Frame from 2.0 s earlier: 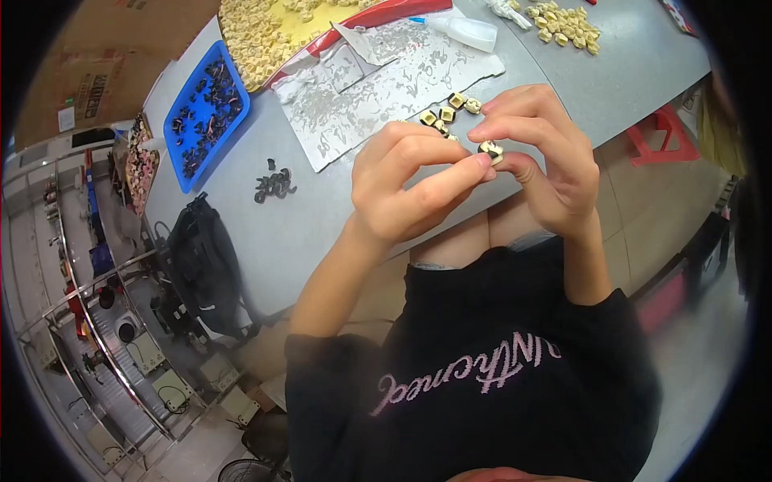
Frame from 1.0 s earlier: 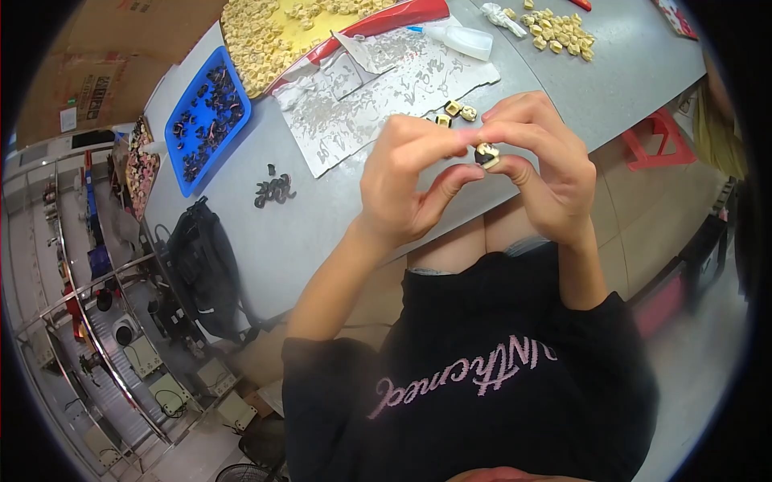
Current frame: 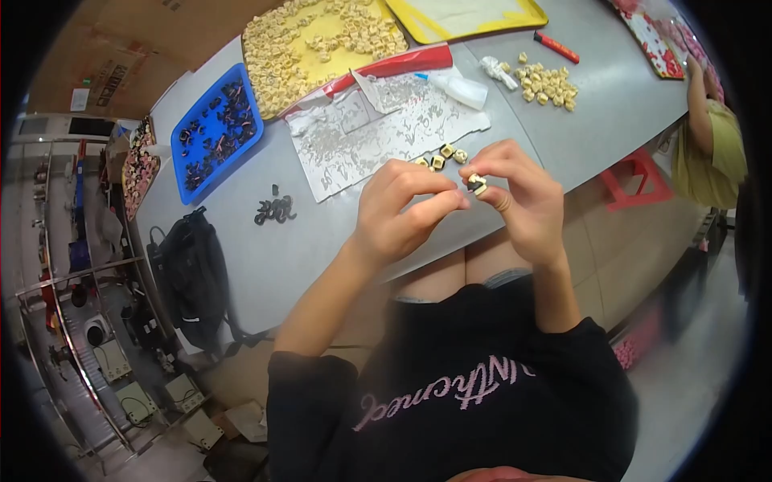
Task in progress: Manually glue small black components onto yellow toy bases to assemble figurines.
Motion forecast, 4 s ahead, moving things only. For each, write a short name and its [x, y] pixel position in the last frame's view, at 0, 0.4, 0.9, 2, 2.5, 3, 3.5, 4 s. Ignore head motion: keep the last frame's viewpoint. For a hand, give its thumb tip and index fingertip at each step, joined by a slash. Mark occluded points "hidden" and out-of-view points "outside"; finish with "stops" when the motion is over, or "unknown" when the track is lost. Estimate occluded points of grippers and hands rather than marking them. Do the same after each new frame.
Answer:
yellow toy figurine with black band: [476, 184] [472, 160] [471, 174] [438, 158] [447, 156] [448, 162] [448, 159] [432, 176]
left hand: [454, 200]/[461, 199] [455, 183]/[471, 176] [451, 190]/[470, 182] [434, 175]/[438, 170] [437, 175]/[443, 169] [439, 182]/[444, 175] [440, 178]/[435, 169] [423, 185]/[437, 180]
right hand: [476, 192]/[468, 172] [474, 173]/[466, 157] [474, 180]/[466, 163] [441, 168]/[425, 148] [447, 167]/[434, 149] [451, 172]/[439, 156] [454, 170]/[437, 151] [445, 178]/[426, 157]

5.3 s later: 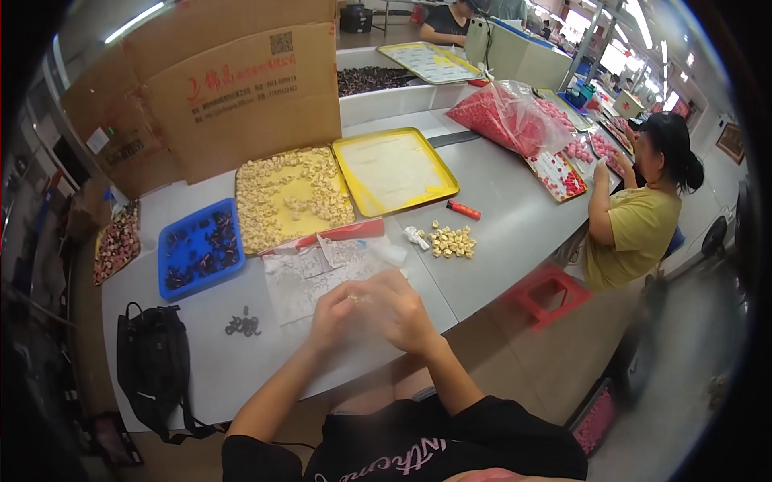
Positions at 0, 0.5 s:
left hand: [352, 301]/[369, 296] [349, 298]/[344, 309]
right hand: [366, 308]/[357, 286] [649, 442]/[635, 450]

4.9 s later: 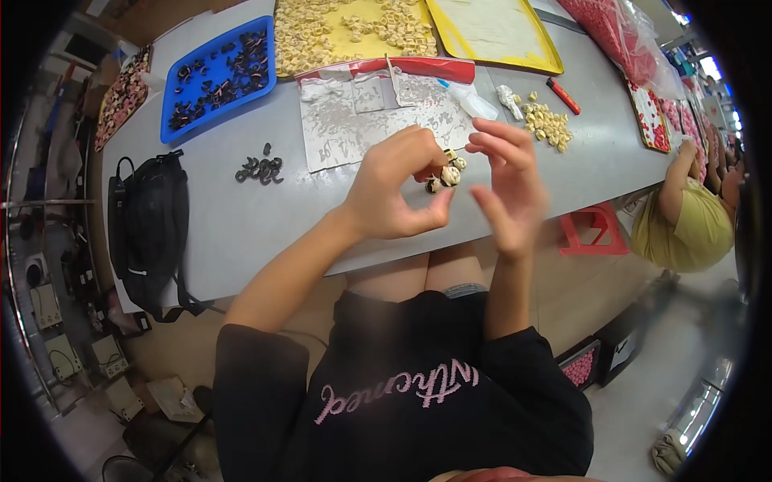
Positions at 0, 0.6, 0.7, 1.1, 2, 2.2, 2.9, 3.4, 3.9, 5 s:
yellow toy figurine with black band: [450, 176] [460, 177] [462, 177] [459, 181] [458, 167] [459, 167] [482, 148] [469, 154] stops
left hand: [444, 196]/[439, 176] [449, 186]/[452, 168] [450, 183]/[458, 168] [449, 187]/[456, 173] [451, 185]/[449, 155] [451, 181]/[454, 159] [437, 136]/[441, 129] [415, 130]/[402, 131] [400, 118]/[387, 125] [390, 114]/[373, 120]
right hand: [463, 189]/[472, 144] [456, 191]/[470, 162] [458, 190]/[474, 159] [455, 192]/[473, 161] [464, 178]/[460, 150] [459, 180]/[457, 154] [479, 158]/[488, 144] [476, 158]/[479, 147] [486, 149]/[486, 138] [486, 147]/[484, 139]

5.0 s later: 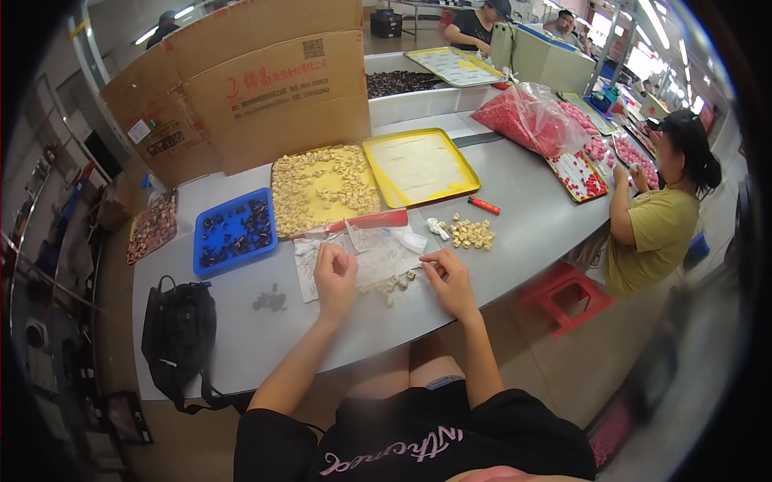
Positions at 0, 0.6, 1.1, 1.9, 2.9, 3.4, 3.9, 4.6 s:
white glue bottle with blue nozzle: [411, 240] [411, 240] [411, 240] [411, 238] [420, 227] [413, 193] [392, 209] [386, 217]
small black curved component: hidden hidden hidden [269, 298] [328, 273] [361, 259] stops
left hand: [354, 259]/[343, 265] [356, 256]/[342, 264] [287, 316]/[305, 283] [269, 305]/[266, 295] [252, 308]/[250, 302] [362, 263]/[361, 254] [371, 262]/[352, 247] [371, 266]/[346, 250]
right hand: [427, 267]/[424, 262] [427, 267]/[424, 262] [431, 261]/[428, 256] [415, 248]/[419, 231] [417, 238]/[424, 219] [416, 184]/[404, 182] [398, 192]/[389, 205] [387, 201]/[384, 210]

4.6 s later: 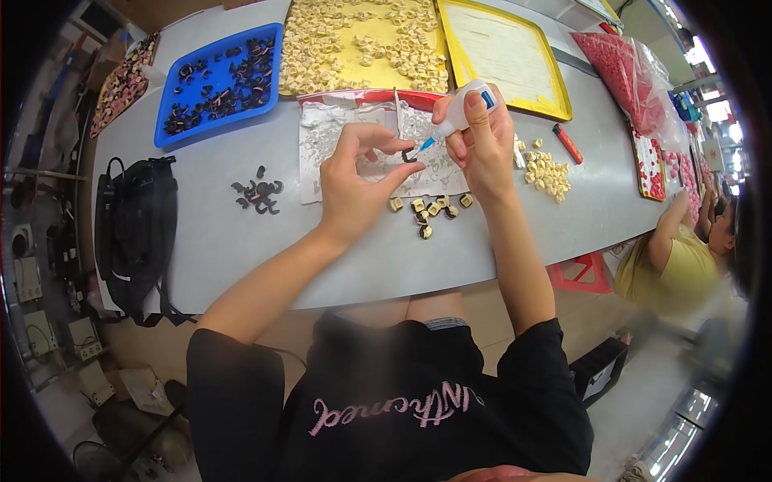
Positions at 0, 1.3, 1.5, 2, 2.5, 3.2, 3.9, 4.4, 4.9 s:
white glue bottle with blue nozzle: [464, 111] [469, 110] [471, 110] [469, 107] [490, 107] [518, 107] [532, 203] stops
small black curved component: [407, 155] [409, 160] [408, 159] [407, 159] [411, 158] [391, 142] [405, 150] [394, 141] [409, 146]

